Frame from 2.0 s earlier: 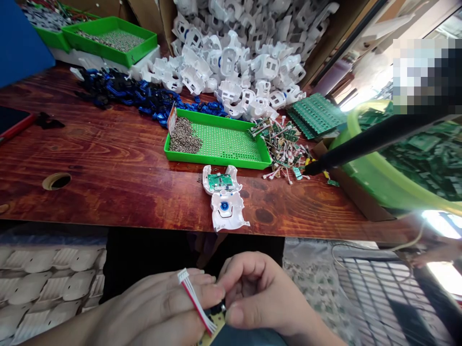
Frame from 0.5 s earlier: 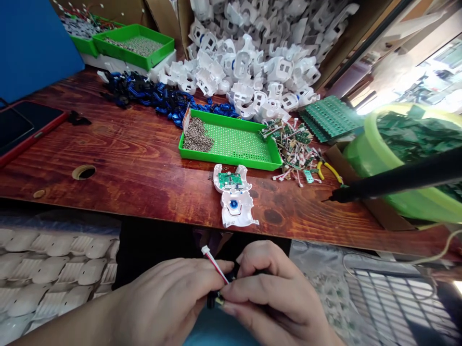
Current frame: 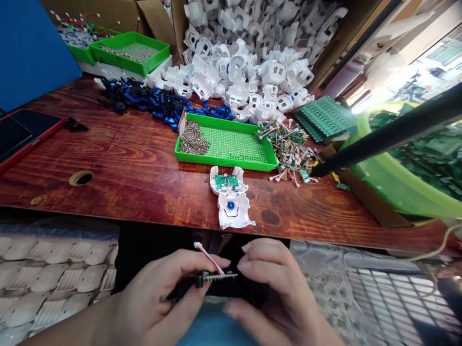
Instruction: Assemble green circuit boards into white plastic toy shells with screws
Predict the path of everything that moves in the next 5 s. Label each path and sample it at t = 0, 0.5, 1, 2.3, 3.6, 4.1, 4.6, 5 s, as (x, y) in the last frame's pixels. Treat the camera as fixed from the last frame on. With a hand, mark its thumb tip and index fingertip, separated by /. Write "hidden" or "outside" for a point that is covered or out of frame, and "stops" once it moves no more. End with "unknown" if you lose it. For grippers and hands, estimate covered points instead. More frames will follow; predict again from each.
white plastic toy shell with fitted circuit board: (231, 197) (231, 197) (231, 197) (234, 220) (212, 242) (216, 240) (216, 239) (217, 232)
small green circuit board with red-white cable and black mount: (219, 277) (214, 255) (266, 169) (253, 210) (207, 258) (215, 255) (216, 256) (215, 246)
left hand: (197, 284)/(219, 269) (212, 257)/(210, 260) (208, 249)/(212, 232) (228, 231)/(222, 225) (216, 253)/(215, 213) (216, 253)/(214, 215) (218, 251)/(219, 215) (219, 243)/(219, 214)
right hand: (233, 303)/(238, 266) (220, 281)/(222, 250) (262, 189)/(272, 168) (256, 230)/(260, 206) (229, 281)/(217, 252) (234, 260)/(231, 242) (234, 253)/(237, 244) (230, 249)/(235, 240)

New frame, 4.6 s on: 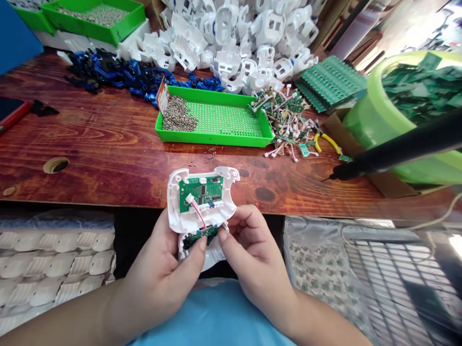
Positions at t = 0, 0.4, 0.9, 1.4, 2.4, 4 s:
white plastic toy shell with fitted circuit board: (201, 217) (204, 211) (209, 208) (216, 216) (221, 225) (217, 219)
small green circuit board with red-white cable and black mount: (201, 235) (202, 225) (205, 225) (215, 233) (219, 243) (213, 234)
left hand: (205, 230)/(205, 193) (206, 222)/(206, 193) (209, 231)/(215, 202) (206, 249)/(219, 214) (202, 254)/(222, 211) (212, 239)/(223, 216)
right hand: (221, 231)/(225, 222) (218, 227)/(223, 218) (223, 225)/(230, 217) (205, 241)/(208, 211) (201, 255)/(199, 230) (224, 234)/(220, 224)

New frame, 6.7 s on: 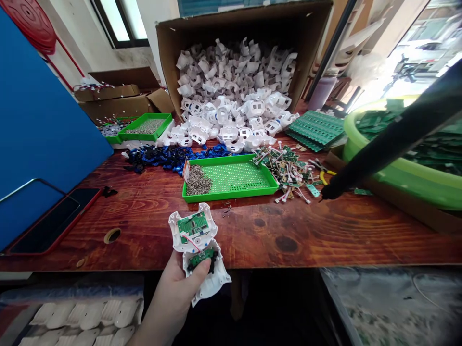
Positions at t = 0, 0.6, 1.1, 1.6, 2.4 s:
white plastic toy shell with fitted circuit board: (199, 250) (209, 250) (207, 251) (209, 252) (236, 246)
small green circuit board with red-white cable and black mount: (201, 258) (211, 258) (209, 261) (211, 263) (236, 255)
left hand: (214, 253)/(202, 234) (221, 256)/(209, 235) (221, 258)/(209, 236) (224, 260)/(209, 233) (253, 255)/(242, 235)

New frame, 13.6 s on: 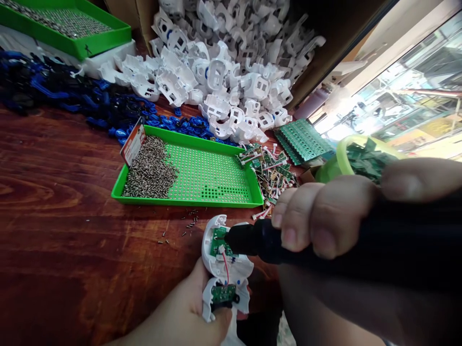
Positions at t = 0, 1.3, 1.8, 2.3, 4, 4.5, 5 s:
white plastic toy shell with fitted circuit board: (226, 275) hidden (220, 270) (217, 269) (216, 267) (213, 265) (217, 268)
small green circuit board with red-white cable and black mount: (224, 293) hidden (219, 281) (216, 277) (216, 276) (211, 275) (217, 275)
black electric screwdriver: hidden (372, 130) (378, 139) hidden hidden hidden (377, 196)

